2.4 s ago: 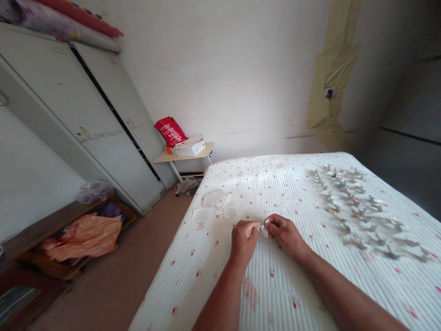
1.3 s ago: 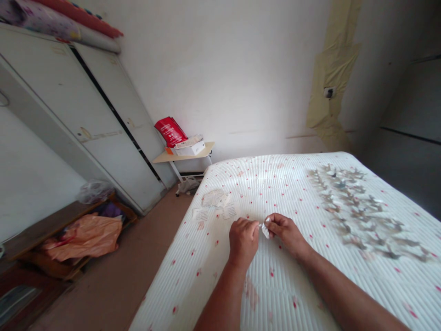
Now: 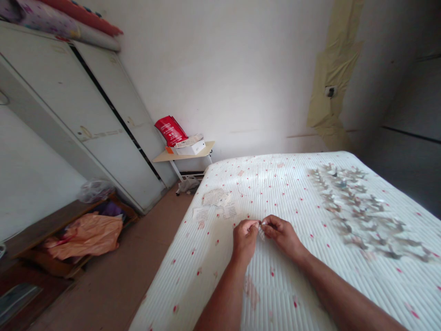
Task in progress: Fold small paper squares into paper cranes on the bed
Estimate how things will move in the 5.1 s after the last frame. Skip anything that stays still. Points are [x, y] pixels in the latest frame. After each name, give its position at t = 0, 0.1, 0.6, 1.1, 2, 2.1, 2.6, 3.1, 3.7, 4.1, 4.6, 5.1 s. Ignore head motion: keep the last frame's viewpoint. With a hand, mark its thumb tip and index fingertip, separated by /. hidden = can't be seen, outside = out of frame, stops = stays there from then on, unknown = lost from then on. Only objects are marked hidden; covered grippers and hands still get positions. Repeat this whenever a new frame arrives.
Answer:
left hand: [256, 225]/[261, 223] [256, 225]/[261, 225] [255, 224]/[256, 217] [258, 228]/[260, 228] [263, 231]/[262, 225] [262, 231]/[261, 227] [262, 232]/[260, 229] [262, 233]/[260, 231] [260, 231]/[260, 228] stops
right hand: [263, 225]/[264, 230] [262, 226]/[264, 230] [265, 223]/[266, 227] [265, 223]/[265, 226] [264, 225]/[265, 230] [264, 226]/[264, 230] [263, 226]/[264, 230] [263, 227]/[265, 231] [273, 224]/[264, 224] [269, 226]/[262, 224] [270, 226]/[268, 231] [265, 226]/[266, 231]

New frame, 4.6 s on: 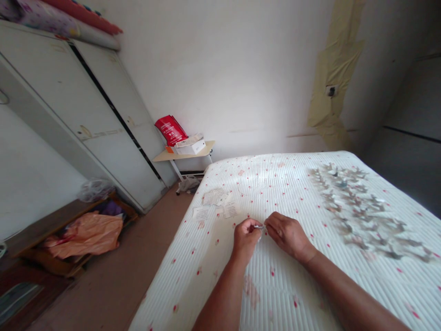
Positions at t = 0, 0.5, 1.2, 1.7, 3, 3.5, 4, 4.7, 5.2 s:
small white folded paper crane: [260, 228] [261, 226] [261, 225] [260, 226] [264, 234] [264, 236] stops
left hand: [261, 230]/[262, 230] [260, 229]/[262, 228] [262, 227]/[260, 224] [260, 226]/[258, 223] [258, 235]/[259, 227] [256, 240]/[264, 239] [256, 246]/[266, 244] [255, 240]/[264, 241] [253, 245]/[260, 239]
right hand: [270, 225]/[268, 231] [265, 226]/[266, 231] [268, 224]/[268, 232] [267, 224]/[267, 233] [269, 231]/[269, 231] [270, 233]/[268, 237] [270, 234]/[268, 237] [268, 235]/[267, 240] [272, 236]/[267, 237]

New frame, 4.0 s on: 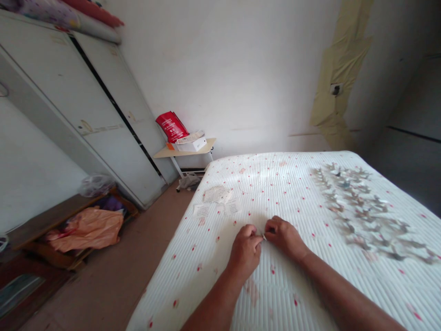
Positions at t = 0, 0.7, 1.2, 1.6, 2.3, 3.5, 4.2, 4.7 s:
right hand: [270, 232]/[268, 236] [268, 233]/[267, 238] [273, 234]/[268, 236] [271, 236]/[267, 243] [267, 248]/[265, 249] [275, 241]/[262, 242] [275, 236]/[268, 238] [273, 240]/[264, 244]

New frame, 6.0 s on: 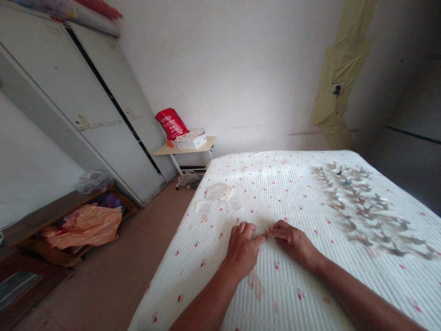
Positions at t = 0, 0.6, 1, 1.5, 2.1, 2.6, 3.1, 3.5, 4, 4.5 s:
right hand: [279, 237]/[265, 236] [276, 235]/[265, 236] [275, 235]/[263, 237] [277, 236]/[263, 237] [278, 234]/[269, 239] [277, 234]/[265, 234] [275, 235]/[266, 238] [275, 231]/[268, 234] [279, 233]/[271, 236] [281, 232]/[272, 230]

